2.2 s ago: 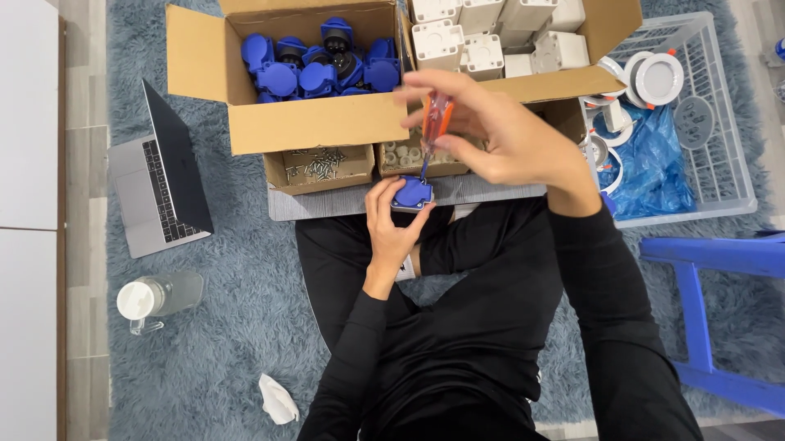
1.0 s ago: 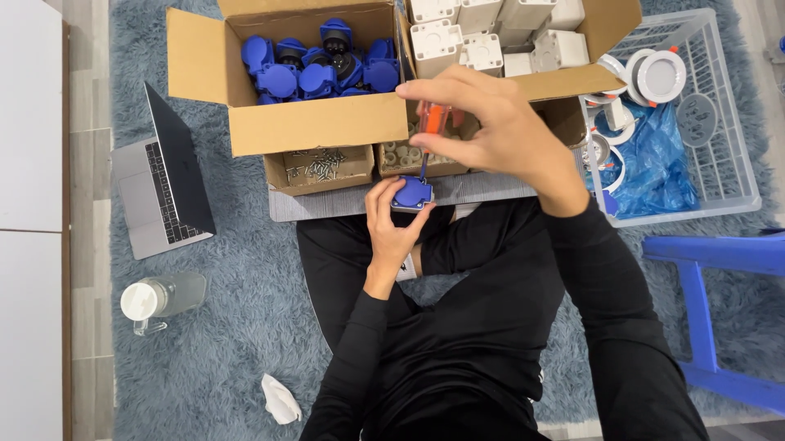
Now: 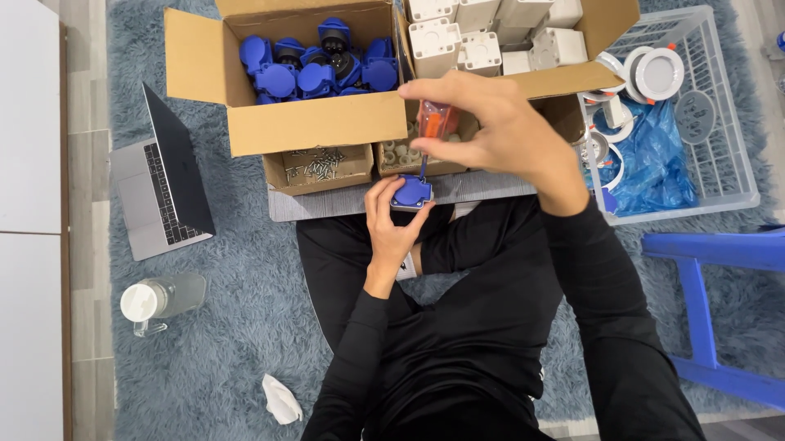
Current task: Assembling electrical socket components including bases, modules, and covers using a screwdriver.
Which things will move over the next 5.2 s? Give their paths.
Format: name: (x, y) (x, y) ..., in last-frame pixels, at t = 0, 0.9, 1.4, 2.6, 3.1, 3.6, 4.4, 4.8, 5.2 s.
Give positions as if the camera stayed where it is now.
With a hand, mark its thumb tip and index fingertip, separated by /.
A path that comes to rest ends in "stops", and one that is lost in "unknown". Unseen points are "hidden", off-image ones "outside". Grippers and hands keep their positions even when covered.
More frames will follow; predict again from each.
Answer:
right hand: (413, 144)/(403, 94) (411, 136)/(404, 86) (425, 139)/(398, 89) (425, 140)/(397, 98) (392, 150)/(398, 96) (415, 144)/(402, 87) (423, 150)/(399, 95) (394, 137)/(406, 86) (443, 145)/(398, 96)

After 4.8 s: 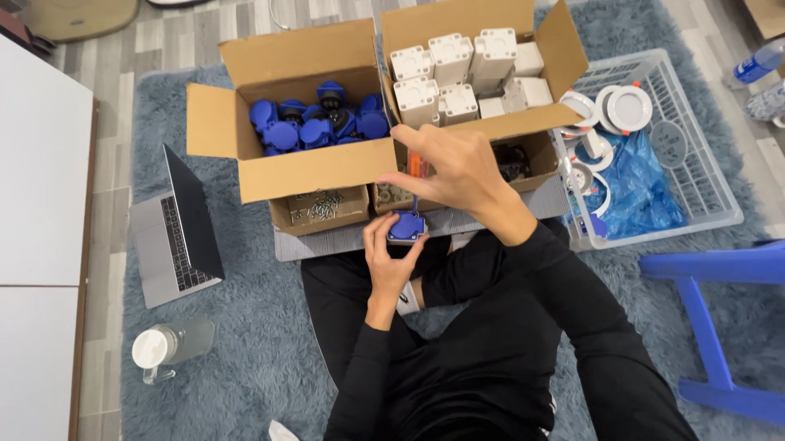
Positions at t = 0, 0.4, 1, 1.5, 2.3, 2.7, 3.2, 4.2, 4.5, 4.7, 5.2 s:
right hand: (382, 176)/(389, 133) (424, 180)/(381, 142) (391, 184)/(391, 144) (405, 182)/(396, 146) (399, 184)/(388, 150) (385, 187)/(403, 142) (399, 184)/(401, 147) (396, 192)/(416, 139) (421, 183)/(399, 158) (397, 181)/(396, 147) (420, 176)/(385, 146)

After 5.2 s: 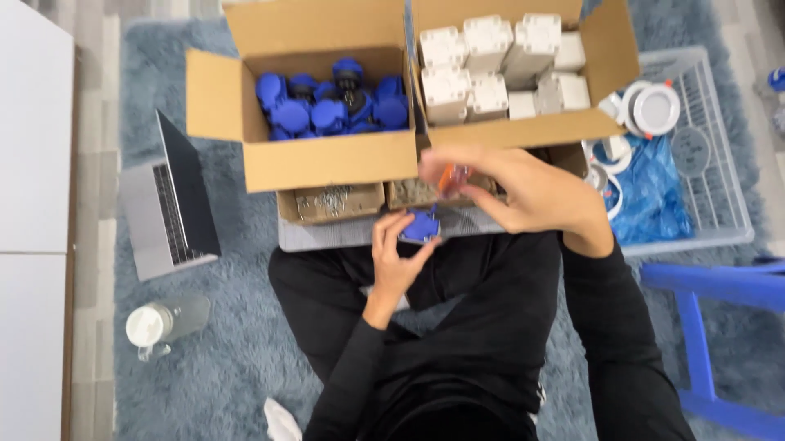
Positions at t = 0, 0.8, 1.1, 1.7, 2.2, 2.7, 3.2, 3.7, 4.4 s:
orange-handled screwdriver: (448, 186) (445, 189) (442, 185) (527, 267) (455, 363) (470, 368) stops
white socket box with blue cover: (421, 227) (420, 227) (420, 227) (420, 225) (437, 239) (520, 272) (540, 271) (504, 293) (665, 207)
left hand: (437, 239)/(411, 217) (438, 238)/(412, 215) (438, 239)/(411, 216) (437, 237)/(411, 215) (453, 255)/(425, 227) (539, 291)/(536, 254) (545, 294)/(523, 244) (499, 307)/(501, 266) (409, 256)/(389, 239)
right hand: (451, 189)/(417, 157) (442, 195)/(410, 156) (419, 183)/(415, 147) (482, 252)/(481, 236) (443, 347)/(429, 335) (538, 267)/(502, 253) (546, 294)/(534, 244) (491, 314)/(497, 263) (651, 213)/(683, 179)

